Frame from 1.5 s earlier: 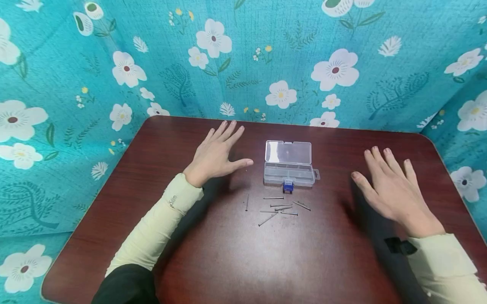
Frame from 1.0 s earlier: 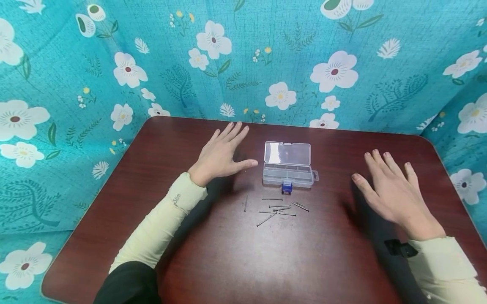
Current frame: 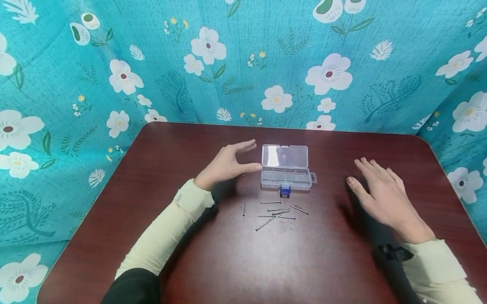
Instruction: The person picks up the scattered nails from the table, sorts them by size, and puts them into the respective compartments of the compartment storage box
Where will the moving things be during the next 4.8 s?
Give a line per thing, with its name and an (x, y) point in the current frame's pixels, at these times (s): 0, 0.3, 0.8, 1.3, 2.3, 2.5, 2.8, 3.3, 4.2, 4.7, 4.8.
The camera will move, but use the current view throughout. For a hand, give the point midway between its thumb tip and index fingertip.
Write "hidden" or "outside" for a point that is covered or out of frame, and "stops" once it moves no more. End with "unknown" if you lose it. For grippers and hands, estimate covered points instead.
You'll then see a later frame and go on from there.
long metal nail: (301, 209) (301, 209) (301, 209) (301, 209) (301, 209) (301, 209) (301, 209) (304, 202) (302, 185) stops
left hand: (263, 154) (269, 157) (268, 166) (269, 174) stops
right hand: (358, 170) (350, 171) (337, 178) (324, 191) (311, 215) (310, 215) (312, 214) (312, 207) (312, 187) (312, 183) (312, 182)

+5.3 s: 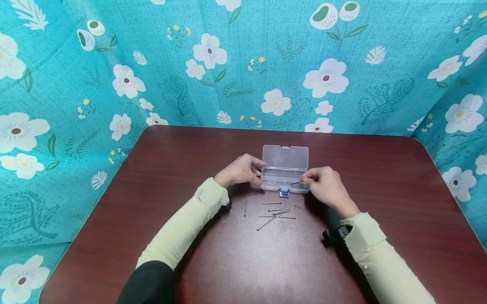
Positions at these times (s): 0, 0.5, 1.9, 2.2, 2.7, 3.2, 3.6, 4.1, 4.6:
short thin nail: (298, 206) (298, 206) (298, 206) (297, 207) (296, 207) (291, 200) (288, 193) (284, 185) (280, 179)
right hand: (308, 180) (310, 181) (305, 207) (304, 210) (306, 209) (299, 200) (296, 194) (294, 186) (287, 180)

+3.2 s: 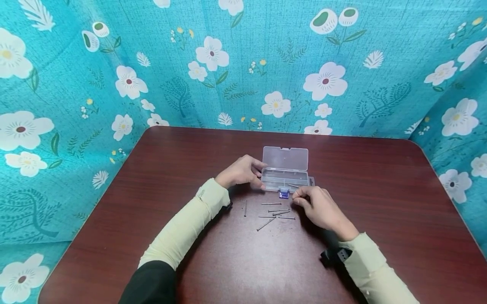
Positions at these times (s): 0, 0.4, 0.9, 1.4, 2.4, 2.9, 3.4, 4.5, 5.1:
short thin nail: (291, 199) (289, 193) (284, 185) (280, 179) hidden hidden hidden hidden hidden
right hand: (299, 201) (296, 194) (294, 186) (287, 181) (282, 184) (286, 179) (291, 190) (295, 218) (298, 220)

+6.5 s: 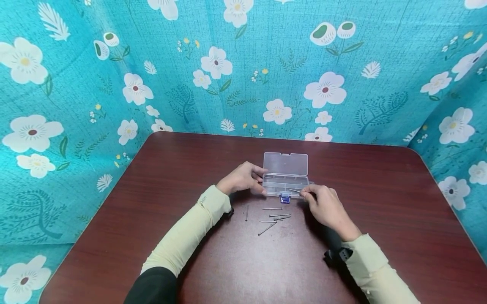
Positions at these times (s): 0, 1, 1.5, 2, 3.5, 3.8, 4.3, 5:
long metal nail: (282, 219) (282, 219) (282, 219) (282, 219) (281, 219) (281, 219) (282, 216) (288, 199)
right hand: (307, 194) (306, 188) (304, 187) (302, 192) (292, 220) (293, 221) (295, 216) (299, 201)

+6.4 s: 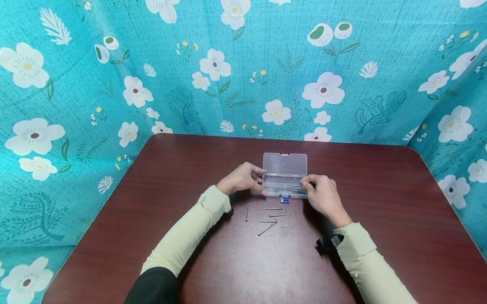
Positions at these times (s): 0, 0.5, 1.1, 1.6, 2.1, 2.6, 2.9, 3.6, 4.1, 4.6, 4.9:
right hand: (306, 183) (305, 186) (304, 185) (302, 192) (298, 199) (292, 208) (289, 212) (290, 218) (295, 219) (295, 213) (294, 209)

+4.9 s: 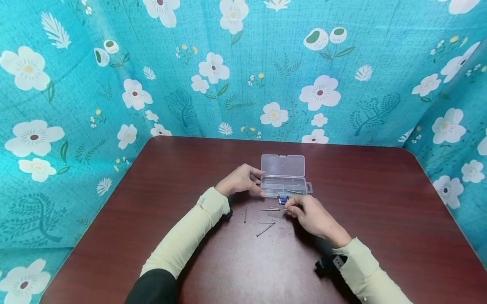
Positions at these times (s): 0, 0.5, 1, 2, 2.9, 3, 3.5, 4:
long metal nail: (279, 209) (280, 208) (283, 198) (283, 178) stops
right hand: (292, 210) (293, 206) (296, 199) (296, 180) (296, 177) (297, 177) (298, 182) (295, 191)

